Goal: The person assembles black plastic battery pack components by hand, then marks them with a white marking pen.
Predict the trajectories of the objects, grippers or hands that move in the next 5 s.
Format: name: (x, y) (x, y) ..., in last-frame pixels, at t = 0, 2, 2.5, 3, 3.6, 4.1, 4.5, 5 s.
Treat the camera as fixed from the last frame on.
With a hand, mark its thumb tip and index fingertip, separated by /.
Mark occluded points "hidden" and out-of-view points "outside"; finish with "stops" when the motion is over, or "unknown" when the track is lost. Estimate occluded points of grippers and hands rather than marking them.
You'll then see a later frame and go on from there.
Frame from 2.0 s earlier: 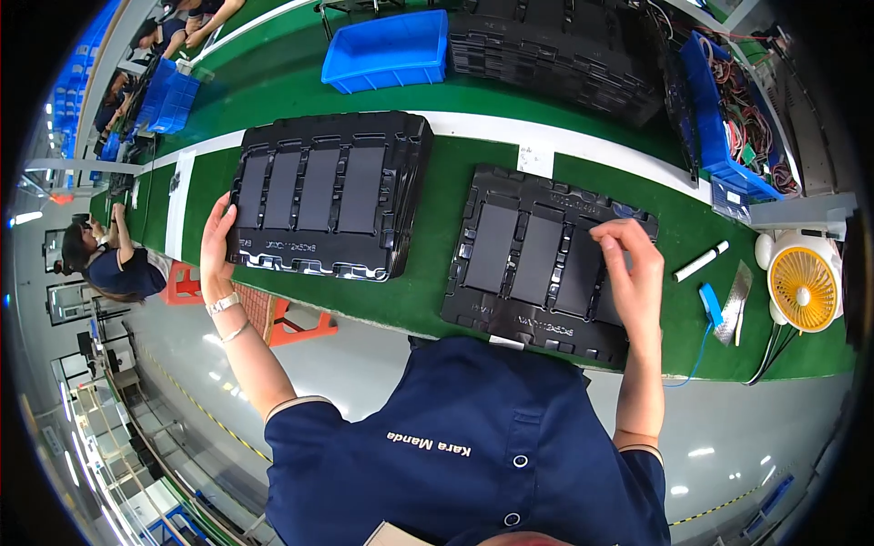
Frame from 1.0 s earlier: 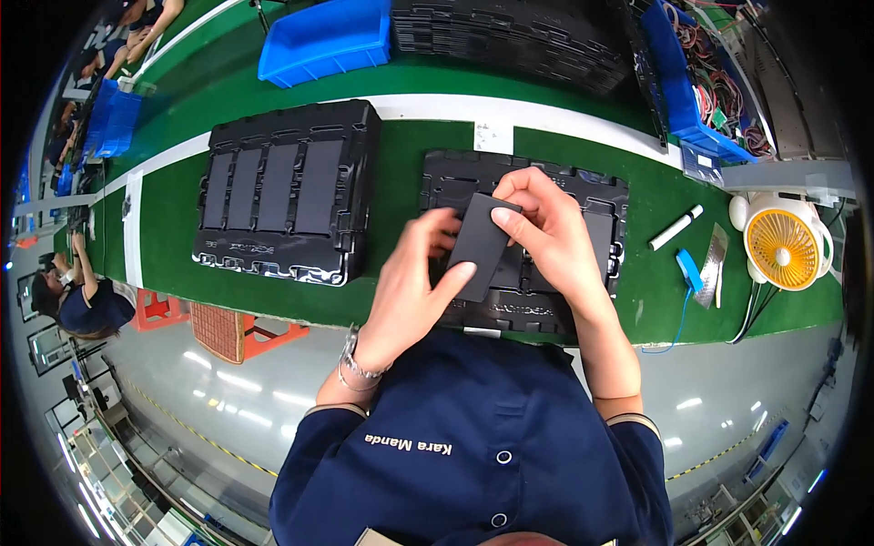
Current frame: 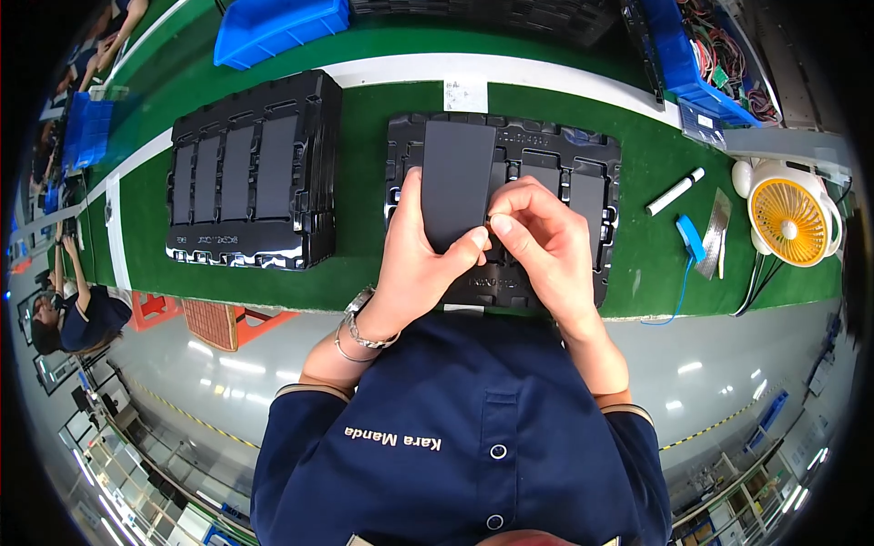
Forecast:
flat black battery pack: (456, 188) (436, 191) (444, 193) (450, 194) (480, 233) (480, 229) (504, 194) (486, 209)
flat black battery pack: (539, 184) (539, 184) (539, 184) (539, 184) (539, 184) (539, 184) (539, 184) (536, 220)
left hand: (484, 231)/(461, 185) (464, 229)/(451, 189) (472, 234)/(449, 185) (477, 240)/(452, 192) (485, 234)/(512, 269) (484, 223)/(508, 263) (426, 206)/(432, 173) (425, 224)/(425, 178)
right hand: (494, 220)/(493, 223) (495, 210)/(489, 204) (491, 222)/(484, 227) (489, 226)/(485, 227) (520, 188)/(520, 194) (525, 177)/(524, 182) (528, 164)/(521, 144) (545, 177)/(554, 163)

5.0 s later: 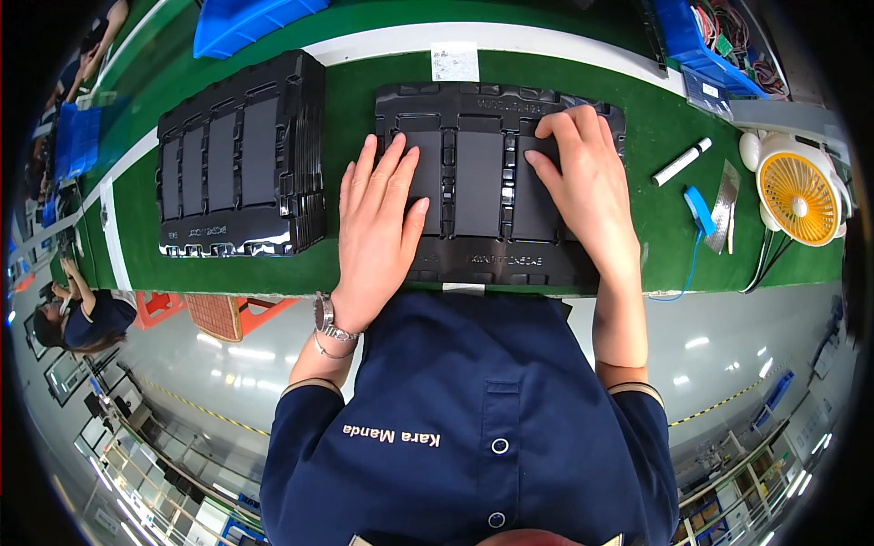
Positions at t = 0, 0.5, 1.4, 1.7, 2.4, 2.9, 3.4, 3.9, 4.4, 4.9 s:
flat black battery pack: (535, 191) (474, 167) (468, 165) (472, 167) (513, 208) (534, 192) stops
flat black battery pack: (587, 177) (587, 177) (587, 177) (587, 177) (589, 190) (590, 195) (561, 211) (495, 160) (493, 160) (526, 201)
left hand: (419, 200)/(415, 152) (496, 207)/(485, 170) (491, 206)/(462, 157) (492, 203)/(479, 165) (498, 209)/(504, 196) (472, 202)/(471, 173) (552, 241)/(543, 190) (520, 205)/(507, 142) (516, 206)/(498, 159) (515, 194)/(533, 203)
right hand: (543, 146)/(553, 132) (550, 156)/(548, 140) (508, 198)/(504, 199) (525, 191)/(519, 172) (553, 166)/(540, 141) (590, 151)/(592, 137) (591, 175)/(596, 157) (543, 190)/(537, 190) (534, 195)/(528, 197) (584, 167)/(569, 135)

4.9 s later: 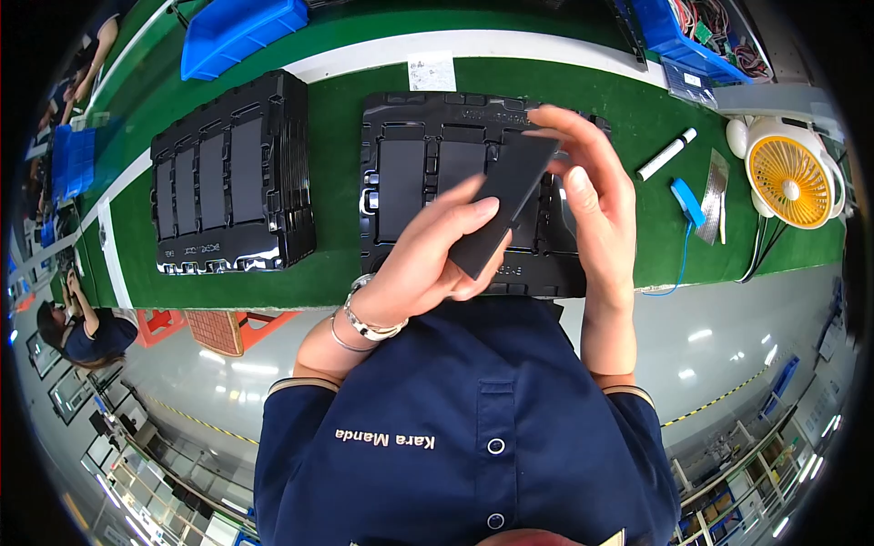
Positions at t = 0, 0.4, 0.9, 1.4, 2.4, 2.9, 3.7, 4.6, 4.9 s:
black plastic tray: (483, 194) (483, 194) (483, 194) (483, 194) (482, 192) (484, 192) (278, 155) (214, 187) (214, 187)
flat black battery pack: (400, 188) (400, 188) (400, 188) (400, 188) (400, 188) (400, 188) (180, 194) (162, 205) (162, 205)
flat black battery pack: (459, 172) (459, 172) (459, 172) (459, 172) (459, 172) (459, 172) (215, 174) (183, 196) (183, 196)
flat black battery pack: (517, 194) (517, 194) (517, 194) (517, 194) (517, 194) (517, 194) (275, 143) (210, 186) (210, 186)
flat black battery pack: (503, 203) (501, 212) (596, 190) (568, 203) (570, 201) (570, 201) (342, 119) (243, 176) (243, 176)
left hand: (492, 197)/(511, 205) (513, 208)/(526, 249) (357, 269)/(531, 239) (291, 404)/outside (384, 201)/(359, 159) (374, 210)/(355, 179) (168, 217)/(165, 187) (161, 262)/(155, 250) (229, 265)/(201, 271)
right hand: (558, 165)/(543, 134) (547, 162)/(540, 165) (626, 166)/(622, 146) (587, 177)/(587, 163) (493, 252)/(495, 209) (564, 214)/(583, 179) (620, 181)/(621, 159) (493, 183)/(494, 133) (452, 193)/(443, 132)

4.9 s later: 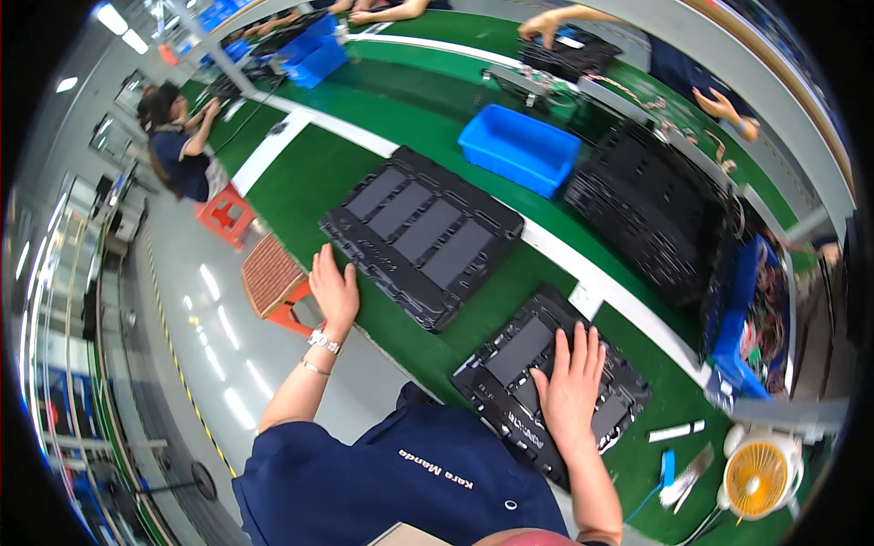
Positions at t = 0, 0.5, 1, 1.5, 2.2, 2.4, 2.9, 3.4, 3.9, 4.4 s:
black plastic tray: (550, 384) (550, 384) (550, 384) (550, 384) (550, 384) (550, 384) (570, 399) (566, 405) stops
flat black battery pack: (519, 351) (519, 351) (519, 351) (519, 351) (519, 351) (519, 351) (519, 351) (534, 386) (545, 374) (547, 380)
left hand: (351, 267)/(330, 247) (343, 275)/(328, 253) (356, 266)/(337, 246) (428, 316)/(414, 287) (542, 372)/(554, 347) (528, 379)/(540, 347) (504, 370)/(521, 331) (534, 400)/(540, 380) (548, 401)/(551, 371) (545, 413)/(545, 372)
right hand: (538, 373)/(566, 334) (552, 375)/(566, 346) (554, 375)/(570, 346) (563, 368)/(574, 339) (565, 382)/(576, 352) (562, 382)/(574, 355) (549, 364)/(560, 353) (576, 372)/(577, 366) (564, 402)/(557, 400) (560, 409)/(556, 409)

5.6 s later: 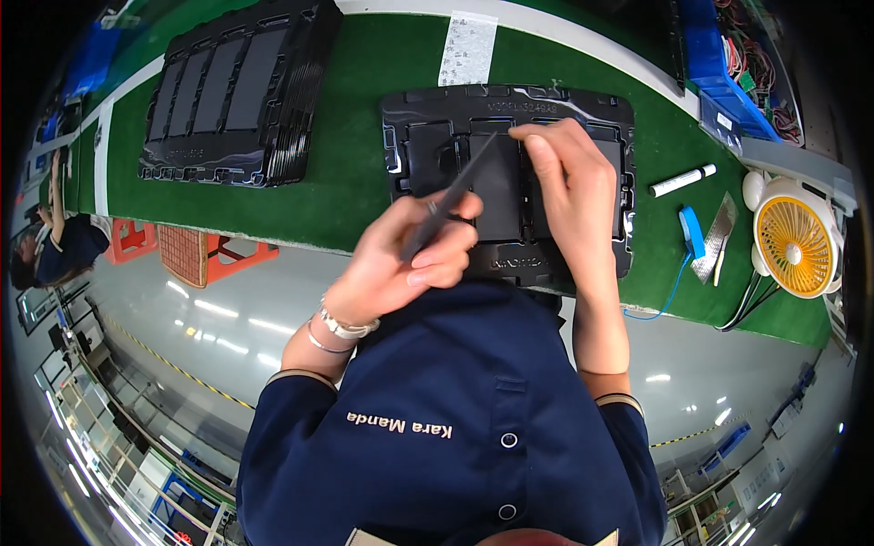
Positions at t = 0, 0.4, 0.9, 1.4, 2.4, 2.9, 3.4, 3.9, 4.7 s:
flat black battery pack: (449, 199) (435, 194) hidden hidden (454, 171) stops
flat black battery pack: (497, 188) (510, 190) (450, 152) (467, 156) (487, 198) (493, 190) hidden hidden (504, 185)
flat black battery pack: (555, 162) (555, 162) (555, 162) (555, 162) (555, 162) (571, 199) (493, 160) (492, 159) (524, 213)
left hand: (439, 195)/(469, 215) (420, 225)/(392, 166) (477, 189)/(460, 154) (491, 204)/(466, 153) (486, 198)/(505, 231) (486, 229)/(463, 167) (512, 202)/(495, 159) (513, 205)/(492, 159) (529, 209)/(538, 256)
right hand: (521, 145)/(523, 143) (522, 159)/(529, 138) (509, 185)/(503, 180) (508, 195)/(503, 197) (559, 150)/(560, 148) (573, 169)/(586, 153) (529, 190)/(526, 186) (526, 198)/(522, 199) (556, 166)/(562, 178)

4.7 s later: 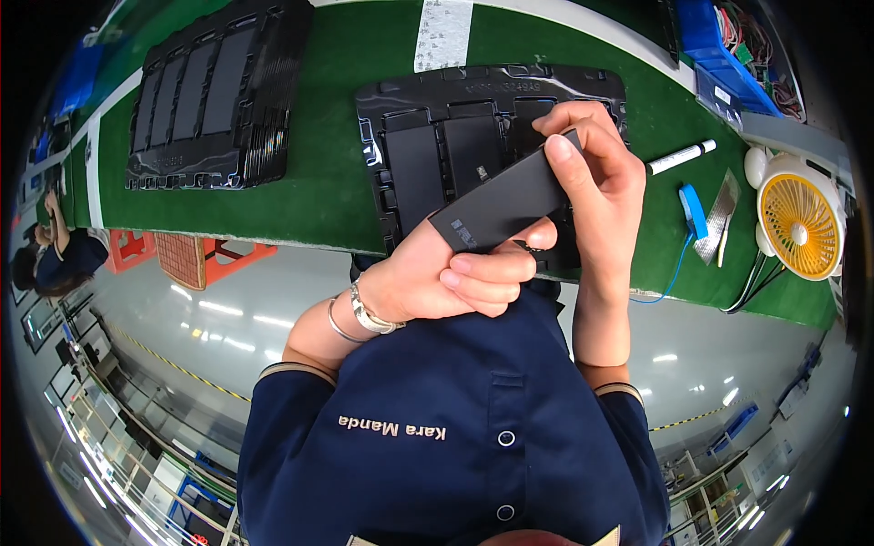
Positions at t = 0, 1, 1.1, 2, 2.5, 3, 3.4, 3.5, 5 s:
flat black battery pack: (505, 195) (553, 142) stops
flat black battery pack: hidden (597, 170) (595, 172) (495, 137) (511, 140) (536, 197) (534, 195) (537, 194) (582, 195)
white marking pen: (680, 157) (680, 157) (680, 157) (680, 157) (680, 157) (680, 157) (680, 157) (680, 157) (719, 352)
left hand: (514, 191)/(525, 241) (477, 198)/(481, 139) (475, 195)/(481, 135) (519, 181)/(503, 142) (517, 182)/(499, 133) (542, 200)/(580, 245) (539, 201)/(569, 236) (543, 203)/(571, 238) (504, 337)/(515, 304)
right hand: (542, 144)/(550, 156) (594, 123)/(597, 113) (597, 132)/(605, 117) (544, 176)/(538, 173) (539, 178)/(535, 177) (582, 148)/(583, 170) (579, 148)/(580, 151) (579, 146)/(577, 150) (711, 337)/(695, 303)

